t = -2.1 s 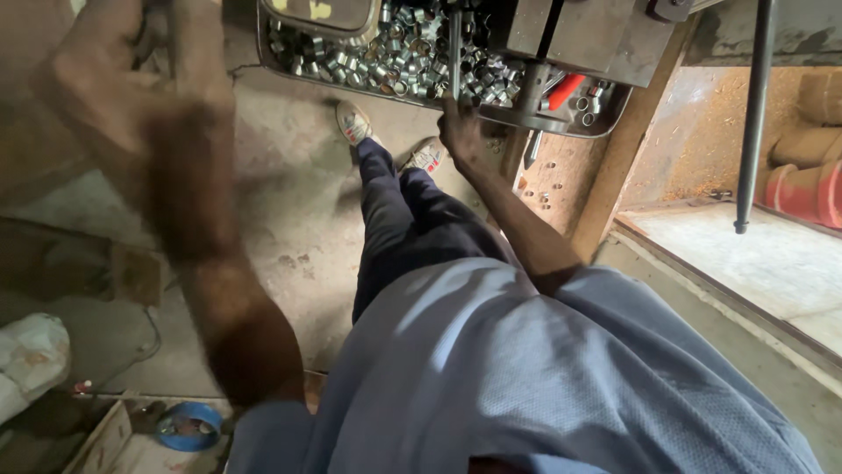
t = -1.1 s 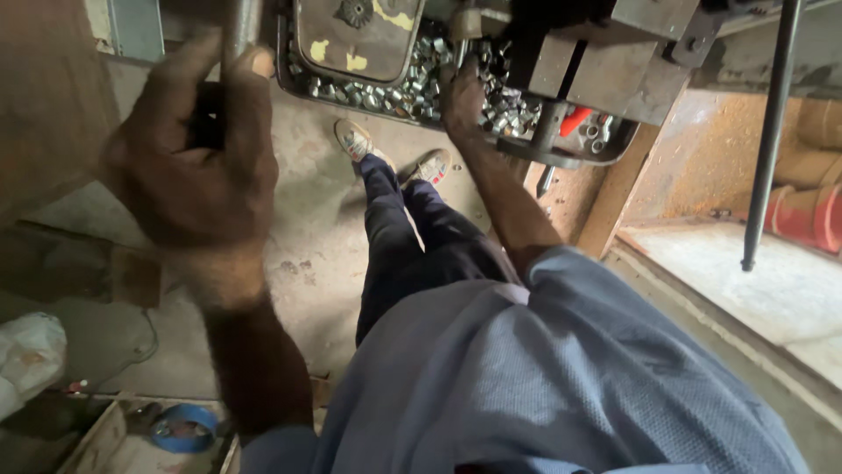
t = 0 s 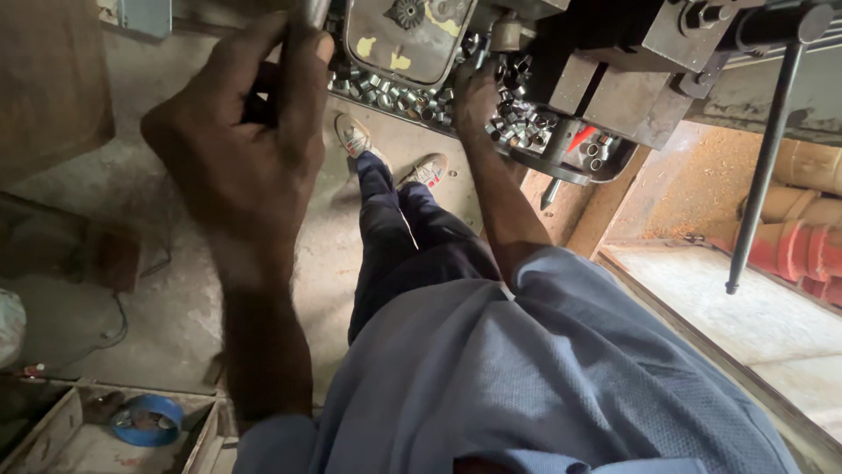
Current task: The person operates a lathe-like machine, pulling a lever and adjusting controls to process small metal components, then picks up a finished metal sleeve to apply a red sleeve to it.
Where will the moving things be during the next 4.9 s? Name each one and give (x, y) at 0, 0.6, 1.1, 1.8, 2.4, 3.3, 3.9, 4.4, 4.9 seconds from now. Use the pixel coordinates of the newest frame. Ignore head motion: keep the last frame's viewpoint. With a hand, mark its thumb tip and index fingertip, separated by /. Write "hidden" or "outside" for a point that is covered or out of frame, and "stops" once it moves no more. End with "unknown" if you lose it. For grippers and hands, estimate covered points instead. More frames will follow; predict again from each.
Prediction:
short metal tube: (479, 61) hidden hidden (571, 233) (549, 235) (529, 184) (513, 143) (553, 229) (586, 195)
left hand: (310, 38)/(291, 9) (501, 49)/(469, 12) (605, 183)/(633, 161) (583, 262)/(559, 249) (609, 266)/(584, 251) (577, 221)/(552, 206) unknown
right hand: (477, 57)/(491, 57) (496, 158)/(500, 153) (536, 211)/(544, 229) (550, 239)/(550, 261) (529, 234)/(529, 255) (527, 195)/(522, 216) (501, 175)/(495, 190) (532, 246)/(536, 247) (572, 207)/(561, 219)

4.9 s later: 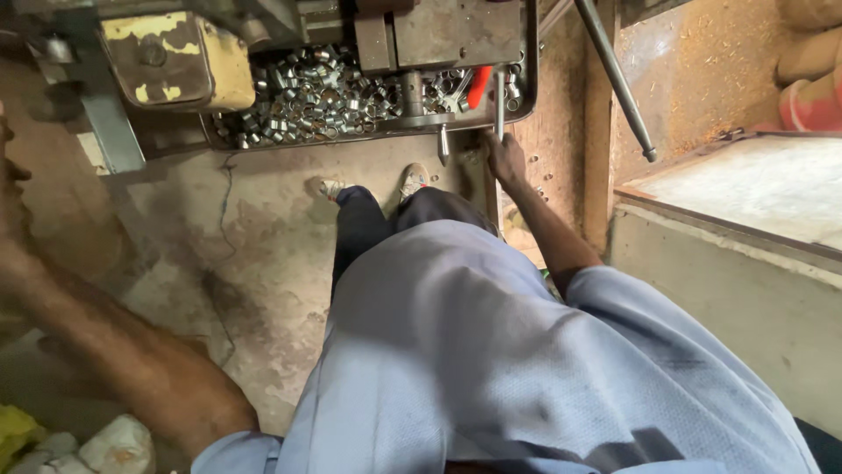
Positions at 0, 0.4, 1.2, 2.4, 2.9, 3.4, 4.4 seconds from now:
short metal tube: (500, 108) (494, 92) hidden hidden hidden hidden hidden
metal handwheel with crank handle: (416, 121) (416, 121) (416, 121) (416, 121) (416, 121) (416, 121) (404, 108)
left hand: (23, 113)/(17, 124) (6, 109)/outside outside (10, 55)/outside outside outside outside
right hand: (491, 125)/(494, 143) (484, 98)/(507, 97) (325, 76)/(305, 53) (340, 57)/(335, 55) (433, 170)/(431, 171) (428, 163)/(426, 164) (396, 162)/(396, 158)

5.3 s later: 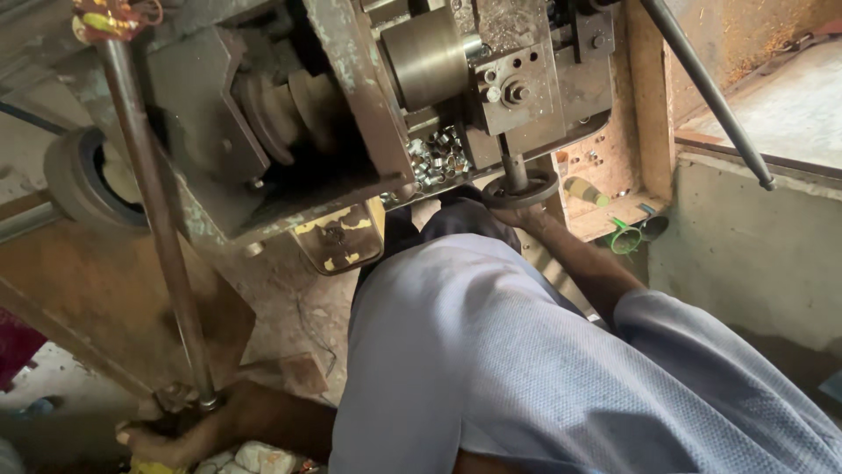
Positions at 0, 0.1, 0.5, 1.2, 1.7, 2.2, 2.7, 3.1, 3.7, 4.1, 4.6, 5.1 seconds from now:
long steel lever: (160, 224) (160, 224) (150, 230) (154, 225) (151, 229) (148, 229) (148, 230) (142, 228) (142, 224) (151, 221) (143, 225) (144, 228)
left hand: (146, 431)/(131, 422) (144, 422)/(123, 423) (104, 431)/(130, 414) (121, 428)/(129, 407) (118, 429)/(126, 410) (120, 435)/(120, 412) (116, 430)/(132, 413) (112, 430)/(117, 415) (111, 433)/(121, 419) (129, 431)/(130, 412) (114, 442)/(96, 430) (110, 439)/(122, 419)
right hand: (488, 195)/(493, 192) (487, 196)/(492, 192) (468, 208)/(477, 200) (502, 224)/(495, 219) (495, 216)/(496, 207) (571, 170)/(536, 195) (574, 163)/(548, 201) (577, 160)/(553, 195) (507, 192)/(504, 190) (500, 195)/(494, 186) (527, 207)/(517, 212) (566, 171)/(532, 186)

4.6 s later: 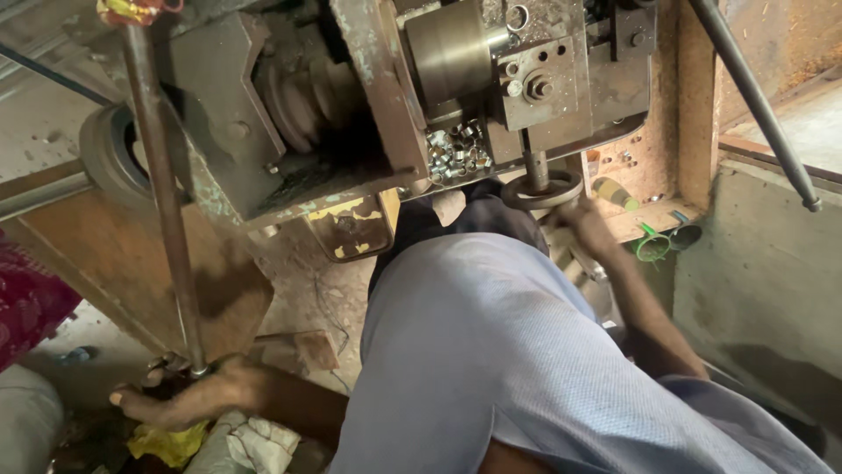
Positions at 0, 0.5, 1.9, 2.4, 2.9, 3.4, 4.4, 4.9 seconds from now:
left hand: (125, 405)/(111, 390) (121, 403)/(133, 385) (126, 402)/(128, 379) (123, 415)/(104, 393) (122, 407)/(127, 388) (126, 407)/(124, 382) (126, 407)/(127, 383) (124, 408)/(105, 391)
right hand: (552, 211)/(540, 215) (597, 178)/(559, 189) (543, 212)/(534, 216) (511, 212)/(510, 198) (535, 213)/(528, 227) (607, 170)/(575, 208) (531, 221)/(525, 218) (516, 216)/(514, 207)

